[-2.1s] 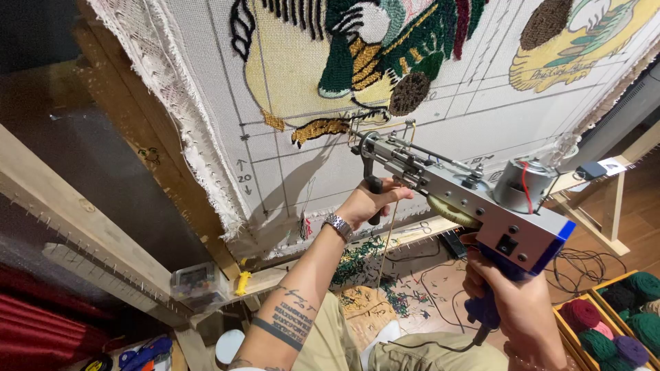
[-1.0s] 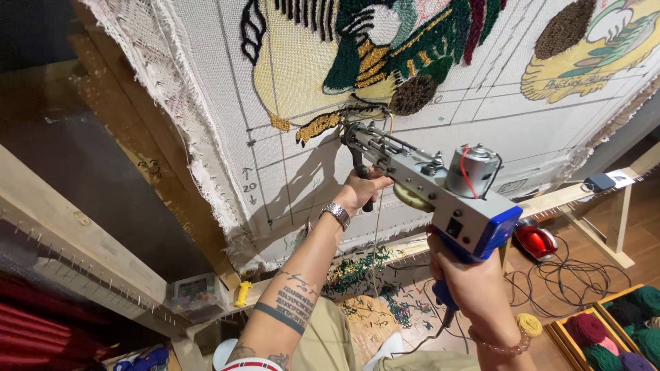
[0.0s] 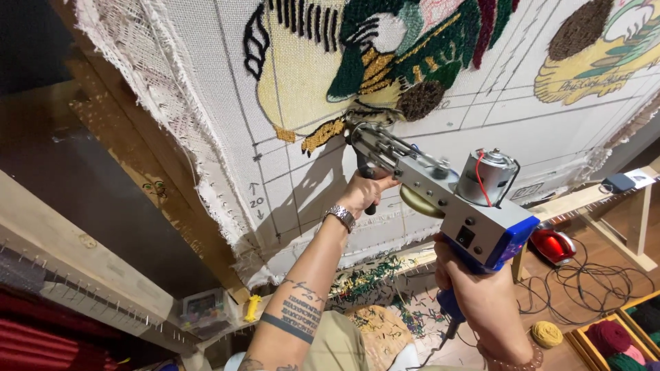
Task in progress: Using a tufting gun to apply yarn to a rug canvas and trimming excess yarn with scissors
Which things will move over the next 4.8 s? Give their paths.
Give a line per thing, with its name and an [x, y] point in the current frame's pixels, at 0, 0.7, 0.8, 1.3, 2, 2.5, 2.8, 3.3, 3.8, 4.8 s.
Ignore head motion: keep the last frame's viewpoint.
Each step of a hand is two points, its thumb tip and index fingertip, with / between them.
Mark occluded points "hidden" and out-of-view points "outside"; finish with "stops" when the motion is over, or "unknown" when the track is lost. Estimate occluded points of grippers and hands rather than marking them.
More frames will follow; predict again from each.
silver and blue tufting gun: [445, 198] [531, 248] [539, 255] [553, 271] [540, 272] [505, 250] [498, 245] [491, 238] [504, 249] [454, 225]
left hand: [376, 199]/[388, 182] [443, 218]/[444, 222] [448, 221]/[448, 226] [363, 166]/[375, 169] [383, 208]/[386, 201] [425, 229]/[411, 209] [430, 223]/[422, 222] [424, 220]/[414, 224] [430, 226]/[411, 219] [404, 204]/[391, 204]
right hand: [438, 249]/[441, 237] [526, 311]/[522, 303] [533, 322]/[518, 302] [543, 333]/[530, 317] [533, 338]/[523, 322] [506, 317]/[504, 302] [498, 309]/[490, 290] [491, 300]/[486, 284] [502, 311]/[493, 293] [449, 300]/[445, 271]

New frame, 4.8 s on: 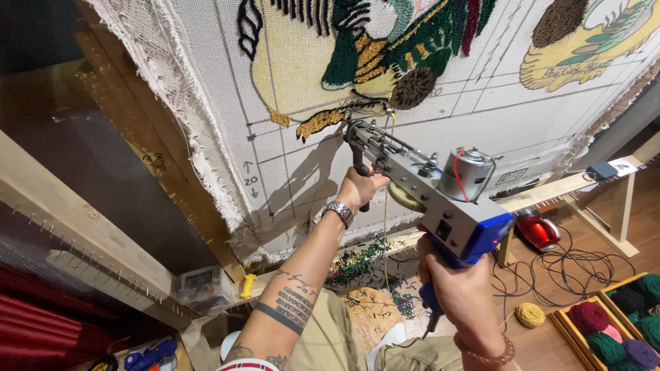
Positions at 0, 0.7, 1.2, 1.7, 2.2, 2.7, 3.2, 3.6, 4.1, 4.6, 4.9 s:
silver and blue tufting gun: [431, 193] [420, 177] [443, 184] [492, 208] [513, 219] [486, 212] [472, 202] [446, 185] [426, 175] [444, 179] [480, 196]
left hand: [389, 178]/[377, 178] [362, 163]/[370, 156] [395, 169]/[380, 165] [428, 192]/[410, 180] [437, 194]/[420, 204] [419, 195]/[418, 201] [415, 189]/[410, 193] [397, 173]/[391, 184] [375, 170]/[376, 173] [389, 168]/[380, 175] [410, 179]/[399, 182]
right hand: [421, 253]/[419, 230] [410, 225]/[408, 210] [427, 229]/[425, 218] [484, 263]/[483, 262] [505, 276]/[491, 257] [482, 268]/[475, 256] [467, 252]/[463, 241] [440, 237]/[446, 232] [421, 217]/[422, 211] [437, 218]/[436, 206] [478, 246]/[471, 236]

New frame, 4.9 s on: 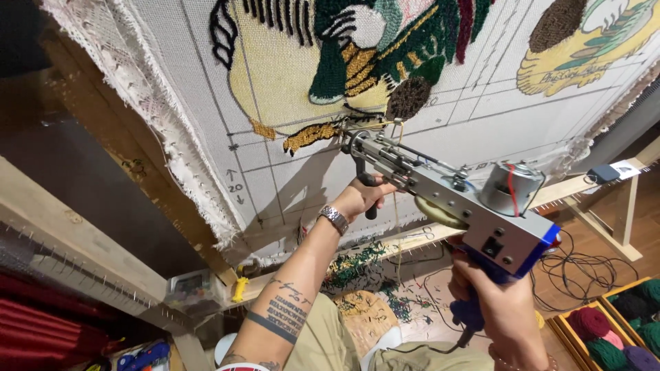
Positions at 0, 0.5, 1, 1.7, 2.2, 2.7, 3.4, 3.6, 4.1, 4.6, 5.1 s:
silver and blue tufting gun: [464, 206] [485, 228] [460, 217] [453, 221] [457, 219] [435, 203] [408, 189] [409, 187] [429, 191] [494, 214] [492, 221]
left hand: [395, 186]/[385, 189] [408, 201]/[398, 199] [398, 196]/[386, 192] [395, 196]/[382, 192] [396, 198]/[380, 195] [391, 184]/[369, 193] [361, 180]/[353, 174] [361, 178]/[360, 174] [374, 178]/[366, 180] [418, 191]/[402, 204] [418, 199]/[421, 205]
right hand: [457, 260]/[452, 249] [477, 287]/[483, 292] [453, 272]/[448, 261] [443, 275]/[437, 259] [448, 275]/[439, 260] [427, 260]/[430, 257] [408, 228]/[419, 195] [411, 226]/[418, 198] [430, 232]/[446, 206] [491, 272]/[486, 255] [495, 278]/[492, 263]

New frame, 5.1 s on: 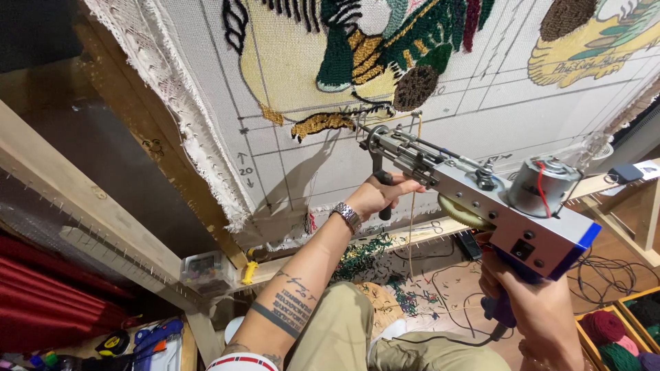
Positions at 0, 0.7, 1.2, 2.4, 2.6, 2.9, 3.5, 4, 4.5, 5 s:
silver and blue tufting gun: [489, 204] [457, 183] [429, 182] [423, 166] [426, 166] [422, 166] [416, 162] [502, 177] [511, 212] [479, 240]
left hand: [418, 184]/[422, 190] [408, 174]/[405, 176] [384, 165]/[386, 175] [378, 150]/[367, 166] [382, 149]/[368, 164] [380, 159]/[383, 157] [371, 159]/[376, 159] [422, 165]/[431, 166] [435, 198]/[433, 207] [406, 233]/[410, 228]
right hand: [486, 257]/[485, 244] [451, 233]/[454, 228] [421, 233]/[417, 214] [418, 196]/[426, 179] [424, 199]/[427, 176] [439, 202]/[444, 162] [448, 198]/[455, 156] [508, 220]/[525, 213] [543, 265]/[543, 240] [528, 304]/[505, 266]

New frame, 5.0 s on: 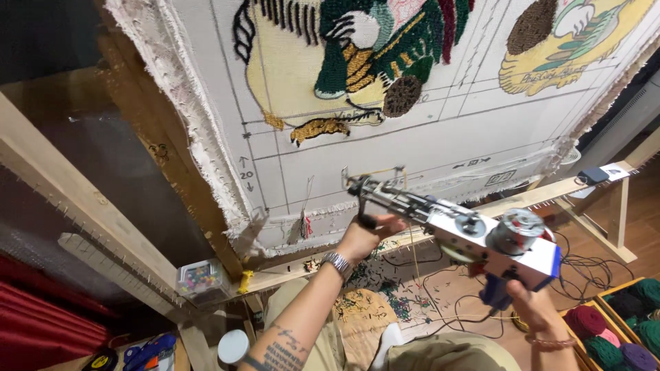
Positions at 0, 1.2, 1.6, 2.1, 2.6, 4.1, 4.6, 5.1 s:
silver and blue tufting gun: [466, 231] [386, 311] [368, 327] [359, 321] [319, 280] stops
small steel scissors: [413, 231] [413, 231] [413, 231] [413, 231] [413, 231] [398, 221] [390, 168] [383, 131]
left hand: [401, 224]/[404, 221] [330, 312]/[316, 313] [305, 327]/[300, 340] [295, 320]/[290, 341] [255, 286]/[257, 283] [326, 213]/[327, 218] [328, 137]/[337, 108] [327, 129]/[334, 108]
right hand: [513, 283]/[491, 253] [432, 353]/[431, 315] [412, 367]/[418, 333] [405, 366]/[409, 327] [411, 259]/[410, 261] [401, 223]/[412, 237] [382, 156]/[384, 143] [361, 125]/[350, 127]

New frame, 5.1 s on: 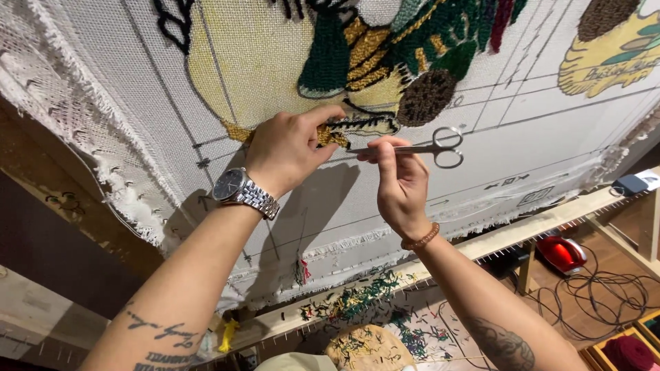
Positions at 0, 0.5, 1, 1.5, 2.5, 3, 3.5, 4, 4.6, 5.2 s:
small steel scissors: [415, 149] [411, 139] [419, 139] [421, 137] [391, 168] [374, 165] [382, 167] [401, 169] [376, 172] [393, 162]
left hand: [331, 149]/[340, 118] [333, 138]/[336, 135] [331, 150]/[332, 135] [329, 133]/[331, 130] [324, 158]/[339, 118] [322, 155]/[337, 116] [324, 153]/[337, 116] [323, 156]/[336, 117] [318, 159]/[335, 118] [320, 153]/[328, 136]
right hand: [384, 144]/[366, 146] [379, 136]/[361, 144] [384, 135]/[365, 143] [388, 135]/[369, 142] [362, 152]/[353, 146] [347, 151]/[342, 145] [357, 153]/[350, 147] [375, 156]/[366, 150] [346, 159]/[339, 154] [363, 151]/[351, 151]

